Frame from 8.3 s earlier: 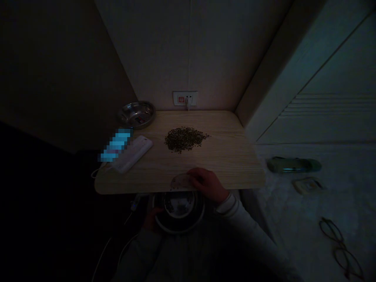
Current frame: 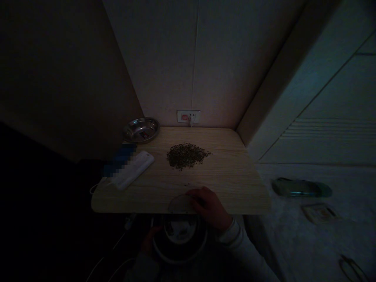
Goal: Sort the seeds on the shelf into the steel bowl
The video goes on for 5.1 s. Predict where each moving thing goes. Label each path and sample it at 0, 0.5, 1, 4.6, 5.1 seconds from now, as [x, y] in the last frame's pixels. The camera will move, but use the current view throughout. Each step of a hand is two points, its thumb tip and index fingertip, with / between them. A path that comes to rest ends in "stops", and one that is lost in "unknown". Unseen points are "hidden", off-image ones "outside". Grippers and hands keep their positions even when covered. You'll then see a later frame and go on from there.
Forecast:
large steel bowl: [180, 236] [180, 236] [180, 235] [158, 193] [158, 193]
clear plastic scraper: [179, 204] [179, 205] [179, 206] [194, 173] [195, 173]
right hand: [193, 201]/[185, 195] [192, 201]/[185, 196] [192, 203]/[184, 198] [202, 177]/[202, 174] [202, 178]/[201, 173]

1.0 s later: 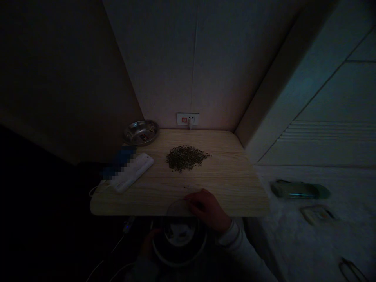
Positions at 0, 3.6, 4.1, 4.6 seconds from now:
large steel bowl: [179, 238] [157, 195] stops
clear plastic scraper: [178, 208] [194, 175] stops
right hand: [191, 206]/[184, 200] [201, 180]/[201, 176] stops

